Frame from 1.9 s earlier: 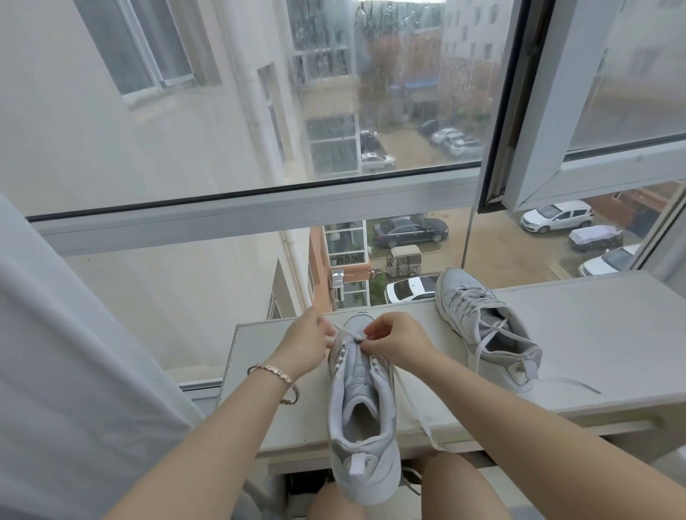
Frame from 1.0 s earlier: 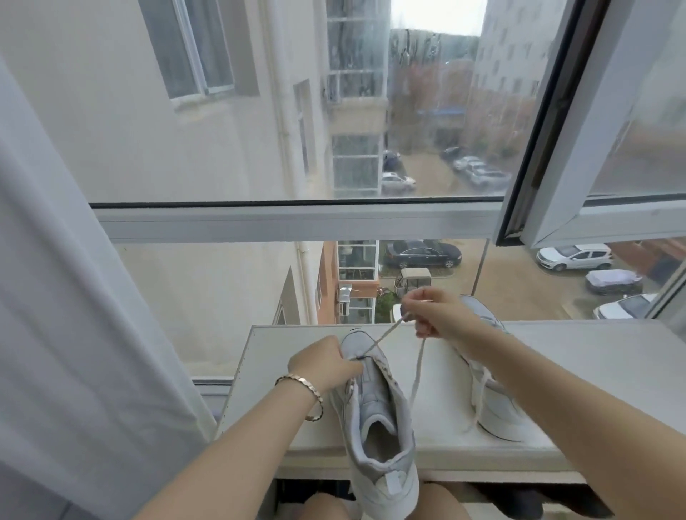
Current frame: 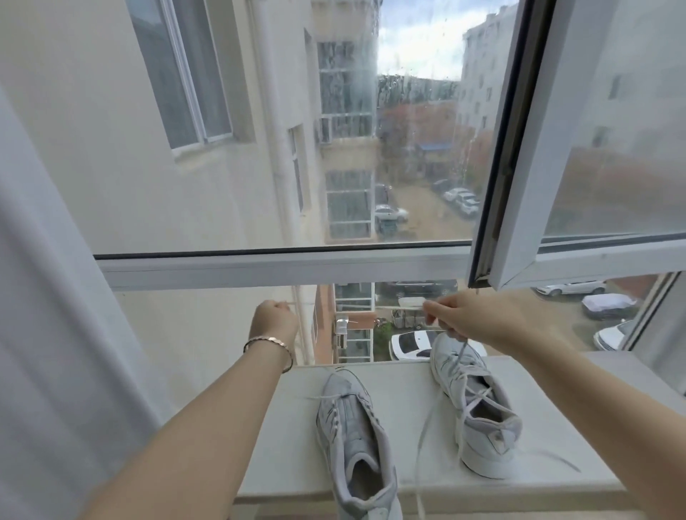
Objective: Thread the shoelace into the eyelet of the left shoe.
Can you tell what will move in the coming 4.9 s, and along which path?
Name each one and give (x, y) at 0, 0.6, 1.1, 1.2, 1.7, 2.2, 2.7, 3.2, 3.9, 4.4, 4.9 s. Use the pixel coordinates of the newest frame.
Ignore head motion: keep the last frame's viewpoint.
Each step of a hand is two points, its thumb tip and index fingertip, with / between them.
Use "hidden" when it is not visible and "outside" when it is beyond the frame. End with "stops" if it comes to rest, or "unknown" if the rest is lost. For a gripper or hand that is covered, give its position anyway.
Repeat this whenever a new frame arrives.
white shoelace: (413, 310) (384, 330) (358, 336) (359, 336) (388, 384) (350, 363) (353, 366) (356, 379) (353, 380) (355, 380) (367, 337)
left hand: (280, 308)/(289, 316) (380, 327)/(388, 347) (273, 367)/(279, 378) (281, 369)/(287, 378) (338, 337)/(324, 309) (341, 343)/(349, 313) (349, 344)/(360, 321) (351, 345)/(357, 313) (353, 353)/(363, 352) (358, 347)/(367, 348) (355, 321)/(377, 329)
right hand: (421, 302)/(428, 329) (384, 318)/(398, 350) (432, 300)/(431, 324) (432, 293)/(452, 321) (374, 328)/(369, 317) (360, 366)/(352, 366) (344, 351)/(342, 362) (343, 369)/(344, 372) (345, 369)/(344, 371) (344, 365)/(339, 371) (352, 300)/(342, 312)

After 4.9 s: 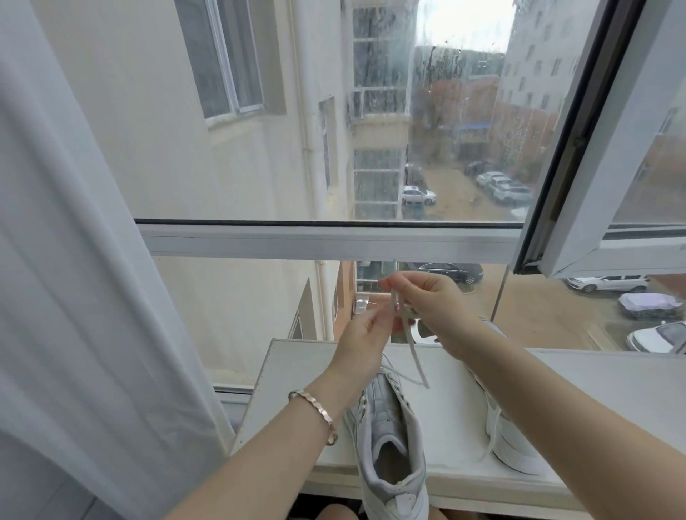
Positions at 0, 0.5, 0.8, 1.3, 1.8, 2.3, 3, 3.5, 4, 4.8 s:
white sneaker, mostly unlaced: (388, 442) (388, 442) (388, 442) (388, 442) (413, 434) (417, 429) (416, 403) (404, 408) stops
white shoelace: (403, 316) (404, 307) (417, 324) (410, 346) (408, 323) (442, 245) (448, 203) (441, 239) (434, 225) (399, 302)
left hand: (391, 299)/(414, 309) (384, 345)/(394, 359) (395, 347)/(404, 361) (406, 363)/(405, 360) (386, 378)/(392, 385) (389, 378)/(392, 384) (436, 268)/(447, 291) (394, 358)/(397, 353) (378, 330)/(381, 339) (386, 294)/(391, 307)
right hand: (389, 277)/(378, 288) (416, 236)/(405, 242) (421, 250)/(411, 257) (414, 340)/(429, 343) (399, 284)/(400, 303) (472, 141)/(467, 167) (494, 78)/(483, 103) (492, 133)/(478, 154) (478, 108)/(467, 131) (440, 307)/(478, 338)

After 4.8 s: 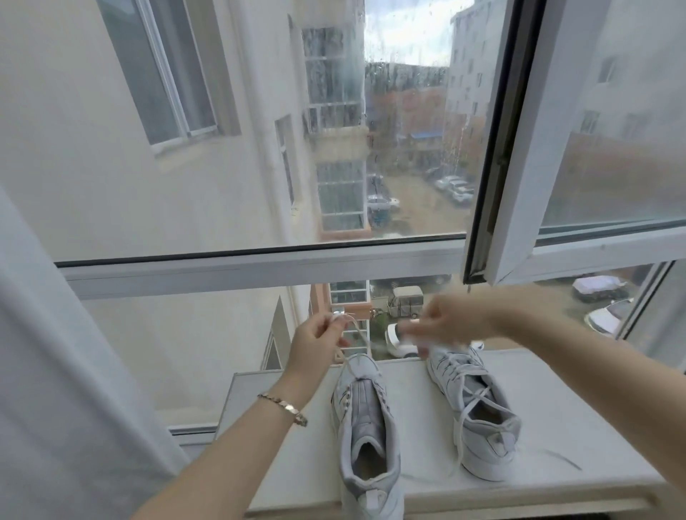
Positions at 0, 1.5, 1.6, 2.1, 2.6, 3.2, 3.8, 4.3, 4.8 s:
white sneaker, mostly unlaced: (367, 440) (371, 451) (371, 450) (372, 447) (372, 447) (380, 460) (318, 450) stops
white shoelace: (355, 327) (394, 349) (400, 341) (416, 344) (375, 349) (436, 350) (392, 424) (390, 426) (384, 419)
left hand: (342, 319)/(348, 333) (367, 366)/(374, 377) (363, 367)/(370, 378) (416, 298)/(426, 350) (306, 322)/(289, 348) (384, 403)/(379, 404) (347, 446)/(355, 438) (356, 444)/(356, 433) (354, 444)/(357, 436)
right hand: (392, 331)/(430, 358) (404, 330)/(413, 355) (416, 315)/(428, 343) (399, 341)/(411, 373) (446, 347)/(459, 375) (472, 307)/(465, 308) (372, 432)/(373, 439) (368, 430)/(370, 435) (363, 430)/(367, 443)

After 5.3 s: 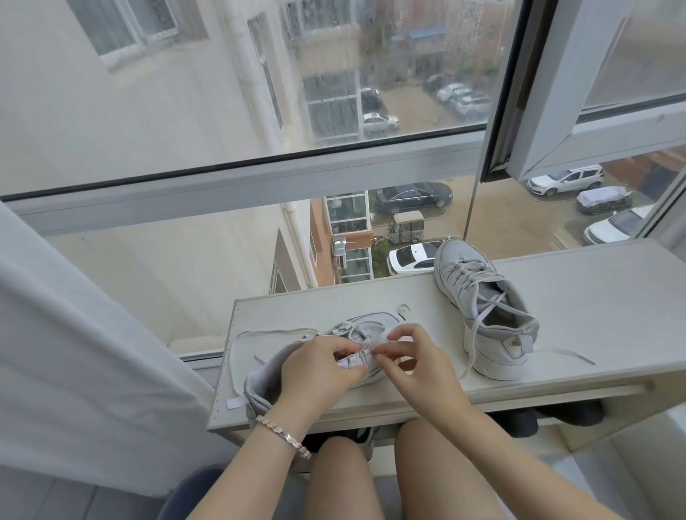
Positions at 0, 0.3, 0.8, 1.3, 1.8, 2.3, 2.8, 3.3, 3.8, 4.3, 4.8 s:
white sneaker, mostly unlaced: (322, 367) (321, 370) (324, 386) (351, 383) (357, 379) (353, 381) (360, 379) (359, 381) (369, 397) (377, 396) (384, 383)
white shoelace: (382, 336) (373, 321) (356, 319) (365, 319) (422, 325) (379, 317) (406, 324) (376, 322) (367, 327) (357, 328) (290, 314)
left hand: (369, 361)/(367, 344) (362, 357)/(370, 345) (339, 333)/(356, 318) (336, 321)/(350, 316) (336, 322)/(353, 315) (333, 320)/(351, 318) (331, 319)/(343, 309) (331, 318)/(343, 309) (347, 327)/(360, 332) (347, 340)/(345, 344) (255, 267)/(265, 281)
right hand: (376, 356)/(385, 344) (366, 370)/(360, 359) (369, 341)/(364, 337) (370, 322)/(362, 326) (472, 265)/(468, 275) (379, 312)/(386, 336) (433, 324)/(452, 336) (378, 314)/(386, 326) (372, 330)/(386, 308) (379, 328)/(373, 320) (395, 323)/(383, 317)

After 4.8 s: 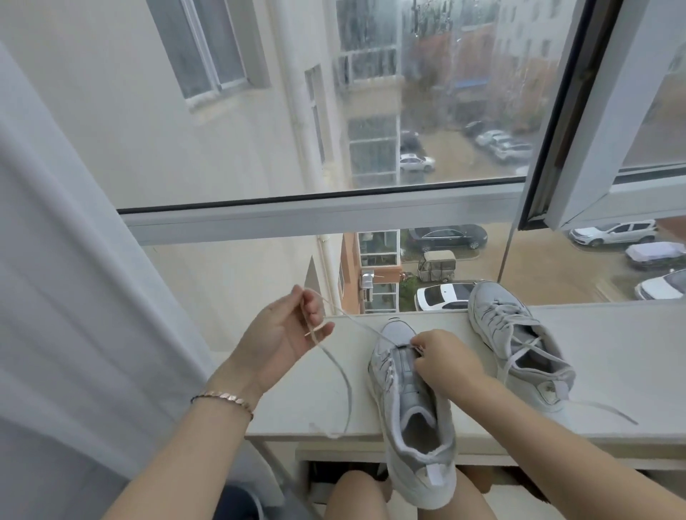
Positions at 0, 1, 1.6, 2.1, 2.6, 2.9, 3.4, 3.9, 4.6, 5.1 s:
white sneaker, mostly unlaced: (413, 413) (404, 410) (401, 418) (402, 433) (400, 431) (401, 433) (397, 435) (396, 435) (398, 439) (394, 440)
white shoelace: (334, 332) (375, 285) (400, 343) (422, 351) (421, 350) (416, 352) (418, 352) (425, 354) (395, 361) (389, 355)
left hand: (308, 288)/(316, 301) (335, 288)/(337, 281) (383, 389)/(405, 366) (400, 383)/(408, 369) (401, 379)/(407, 366) (401, 380)/(408, 368) (402, 379)/(412, 372) (401, 378)/(410, 370) (401, 381)/(397, 403) (391, 374)/(393, 402)
right hand: (427, 355)/(415, 349) (449, 290)/(433, 298) (389, 347)/(395, 350) (417, 366)/(417, 369) (414, 364)/(414, 365) (408, 368)/(413, 366) (408, 366)/(408, 368) (412, 371)/(411, 358) (402, 381)/(398, 377) (389, 358)/(385, 360)

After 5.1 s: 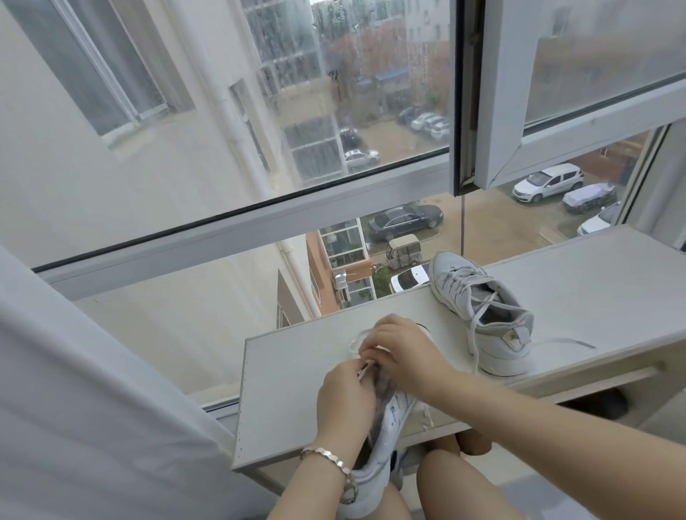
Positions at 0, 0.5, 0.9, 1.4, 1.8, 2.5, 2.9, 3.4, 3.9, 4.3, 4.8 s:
white sneaker, mostly unlaced: (384, 427) (379, 395) (379, 400) (379, 392) (379, 392) (374, 390) (374, 390) (374, 401) (355, 402) stops
white shoelace: (362, 345) (398, 343) (342, 340) (401, 329) (414, 342) (358, 299) (380, 301) (386, 324) (390, 334) stops
left hand: (368, 363)/(375, 390) (347, 356)/(360, 358) (353, 353)/(368, 348) (347, 351)/(356, 358) (349, 341)/(335, 311) (270, 274)/(276, 296) (358, 269)/(361, 258) (389, 351)/(385, 340) (389, 359)/(383, 360) (383, 361)/(383, 363) (381, 363)/(382, 362)
right hand: (362, 348)/(359, 351) (423, 325)/(426, 336) (350, 335)/(356, 336) (431, 263)/(470, 294) (431, 276)/(448, 309) (431, 310)/(440, 337) (396, 319)/(398, 329) (383, 331)/(383, 339) (384, 352)/(380, 357) (379, 354)/(384, 354) (381, 355)/(383, 360)

